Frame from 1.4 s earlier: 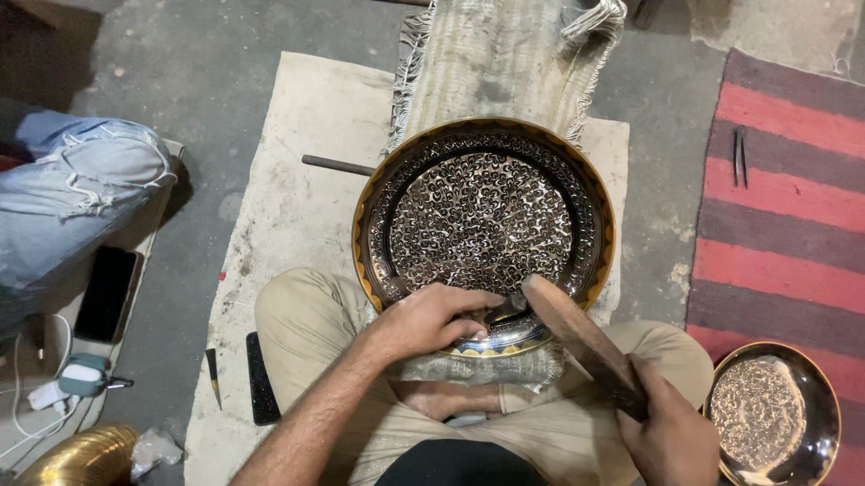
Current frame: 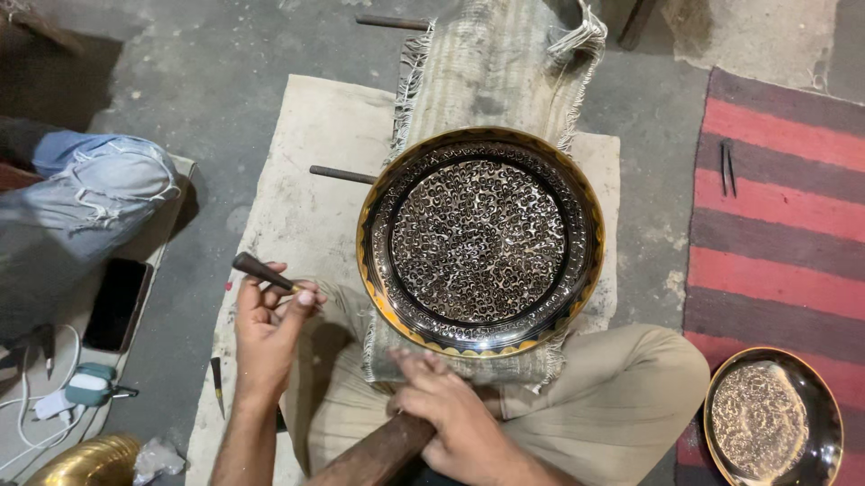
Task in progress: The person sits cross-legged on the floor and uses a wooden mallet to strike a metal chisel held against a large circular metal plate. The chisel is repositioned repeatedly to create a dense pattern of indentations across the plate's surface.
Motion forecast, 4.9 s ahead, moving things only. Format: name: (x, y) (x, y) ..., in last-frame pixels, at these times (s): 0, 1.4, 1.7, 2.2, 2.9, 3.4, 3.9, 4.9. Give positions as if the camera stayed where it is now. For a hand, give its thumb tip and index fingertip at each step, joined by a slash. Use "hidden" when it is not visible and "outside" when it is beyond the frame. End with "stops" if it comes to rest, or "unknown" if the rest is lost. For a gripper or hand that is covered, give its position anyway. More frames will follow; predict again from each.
wooden mallet stick: (376, 456) (600, 283) (566, 320) (598, 315) (625, 330) (586, 341) (601, 308) (559, 346)
metal chisel with dark handle: (268, 274) (489, 307) (493, 308) (496, 310) (501, 316) (488, 306) (491, 309) (493, 316)
left hand: (304, 294)/(282, 267) (482, 336)/(491, 297) (480, 336)/(493, 297) (484, 336)/(497, 301) (483, 338)/(498, 305) (475, 337)/(488, 300) (476, 337)/(491, 302) (476, 338)/(494, 307)
right hand: (398, 428)/(392, 405) (596, 366)/(614, 327) (595, 374)/(598, 322) (592, 381)/(606, 334) (591, 381)/(614, 349) (586, 398)/(615, 353) (581, 372)/(601, 334) (583, 402)/(598, 354)

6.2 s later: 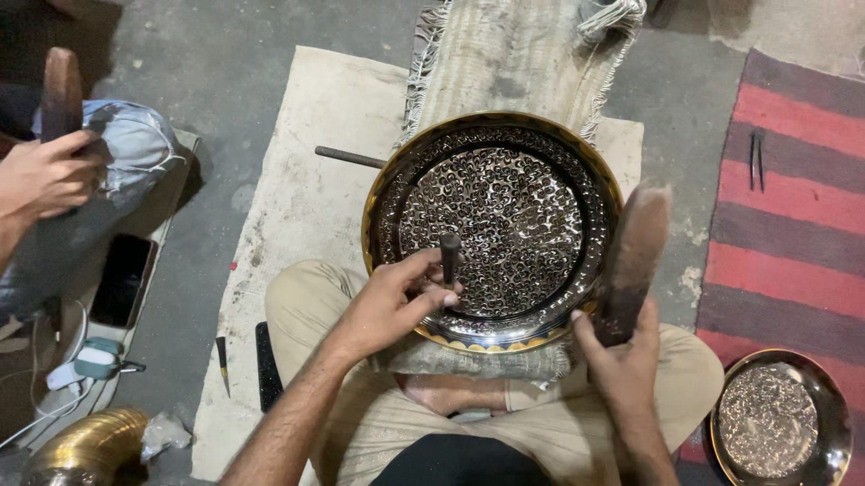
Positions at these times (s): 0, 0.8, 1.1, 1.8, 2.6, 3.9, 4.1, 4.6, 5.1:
wooden mallet stick: (631, 266) (642, 286) (595, 293) (606, 308) (660, 297) (620, 336) (590, 323) (574, 318) (634, 316)
metal chisel with dark handle: (450, 263) (507, 299) (509, 297) (512, 302) (516, 306) (507, 303) (512, 307) stops
left hand: (445, 296)/(455, 257) (498, 331)/(509, 287) (499, 329)/(510, 288) (500, 329)/(512, 294) stops
right hand: (577, 315)/(609, 297) (620, 355)/(643, 325) (625, 352)/(629, 306) (618, 368)/(628, 320) (615, 354)/(638, 336) (599, 392)/(634, 341) (597, 385)/(624, 342) (599, 378)/(612, 330) (595, 367)/(627, 335)

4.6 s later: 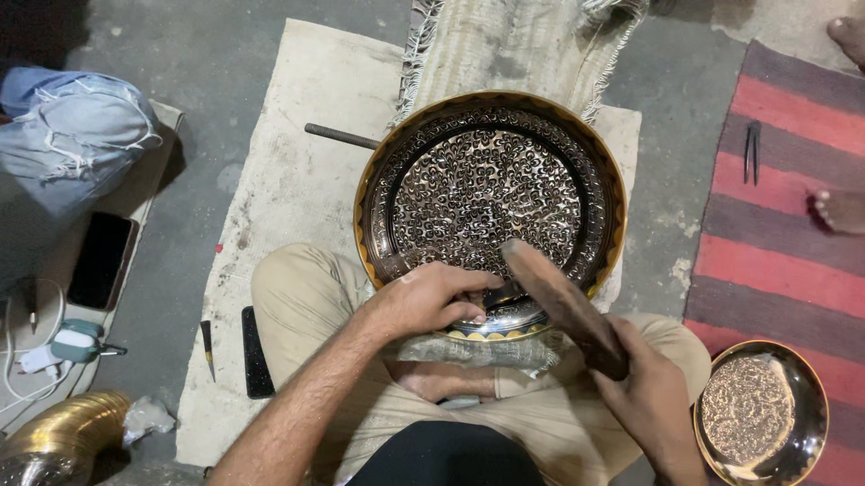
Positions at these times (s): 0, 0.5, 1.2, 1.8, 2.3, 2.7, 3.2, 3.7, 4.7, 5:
wooden mallet stick: (565, 308) (625, 306) (558, 315) (682, 319) (702, 326) (608, 321) (571, 315) (604, 256) (686, 231) (694, 232)
right hand: (588, 367)/(603, 320) (584, 357)/(617, 325) (585, 366)/(607, 333) (598, 354)/(626, 333) (613, 355)/(642, 344) (599, 376)/(627, 331) (587, 375)/(610, 324) (598, 330)/(626, 268) (609, 316)/(640, 267) (614, 305)/(651, 261)

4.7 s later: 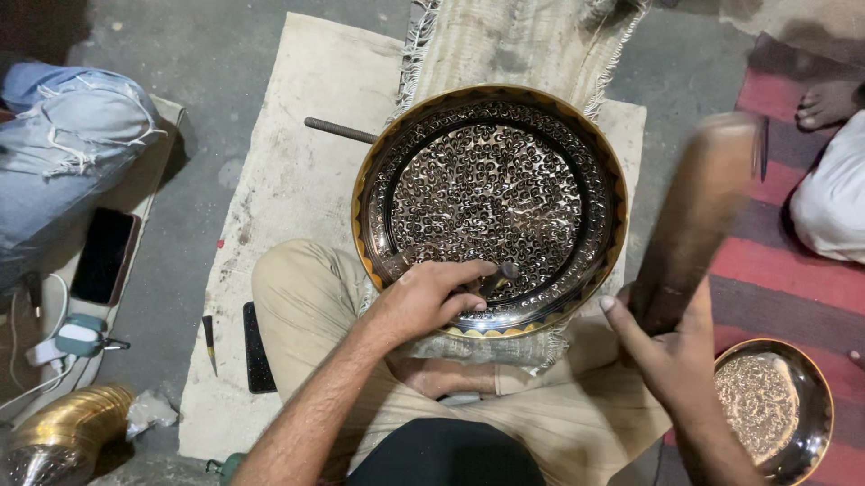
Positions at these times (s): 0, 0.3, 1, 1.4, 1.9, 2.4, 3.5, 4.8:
wooden mallet stick: (689, 227) (697, 229) (677, 183) (592, 268) (618, 225) (653, 212) (605, 267) (549, 276)
metal chisel with dark handle: (499, 277) (498, 276) (470, 257) (497, 277) (498, 268) (497, 269) (499, 272) (492, 276)
left hand: (485, 306)/(494, 267) (483, 305)/(493, 267) (472, 287)/(474, 245) (495, 303)/(501, 262) (496, 296)/(499, 252) (494, 295)/(496, 252) (495, 296)/(499, 258) (487, 296)/(497, 256)
right hand: (610, 312)/(643, 264) (615, 301)/(654, 257) (608, 256)/(662, 222) (607, 331)/(635, 287) (610, 300)/(634, 250) (608, 289)/(637, 240) (610, 326)/(631, 277) (600, 335)/(603, 275)

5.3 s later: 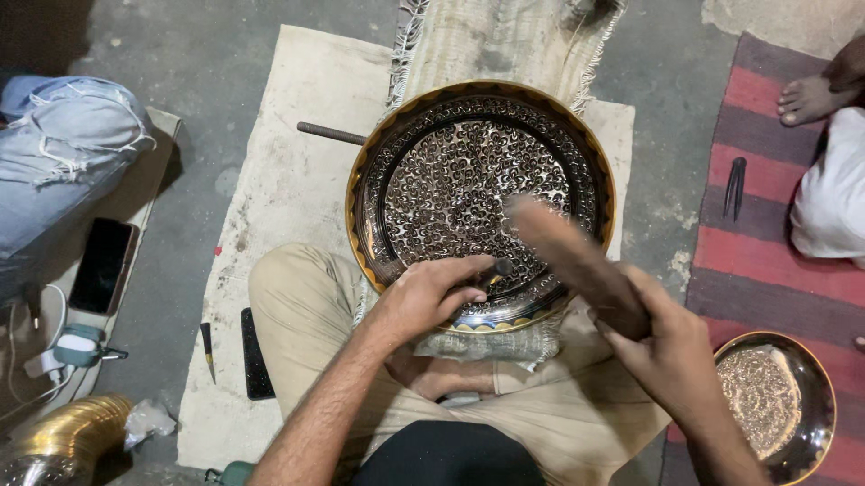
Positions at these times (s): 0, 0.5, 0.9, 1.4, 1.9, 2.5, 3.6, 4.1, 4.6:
wooden mallet stick: (581, 266) (605, 271) (565, 303) (604, 274) (624, 261) (588, 280) (561, 306) (593, 249) (529, 279)
metal chisel with dark handle: (493, 274) (494, 274) (490, 281) (491, 274) (492, 272) (493, 273) (478, 269) (478, 267) (469, 273)
right hand: (598, 325)/(615, 263) (595, 337)/(620, 283) (614, 370)/(621, 311) (584, 345)/(618, 295) (581, 325)/(609, 282) (587, 339)/(608, 286) (584, 369)/(612, 312) (570, 321)/(599, 270) (575, 336)/(575, 283)

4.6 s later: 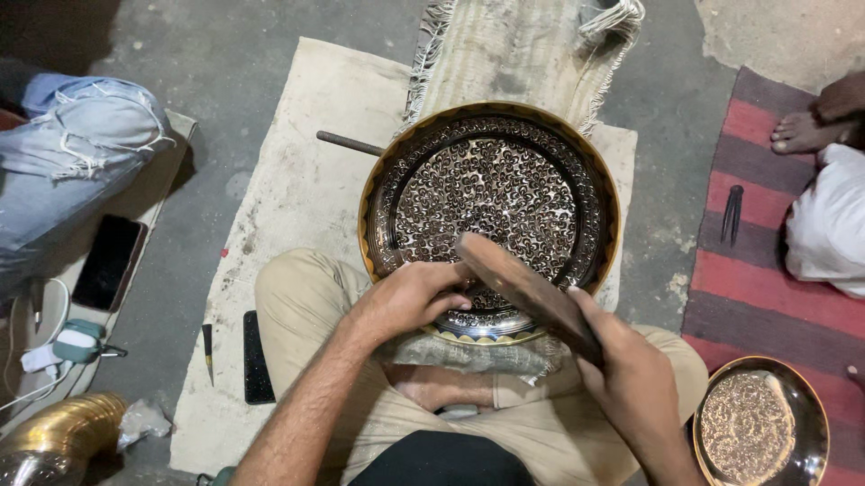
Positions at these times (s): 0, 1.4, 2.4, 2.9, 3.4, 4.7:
wooden mallet stick: (531, 294) (569, 324) (554, 319) (562, 283) (627, 276) (535, 317)
right hand: (575, 353)/(576, 300) (568, 384)/(599, 329) (559, 387)/(587, 333) (558, 350)/(594, 286) (566, 333)/(602, 302) (567, 376)/(578, 315)

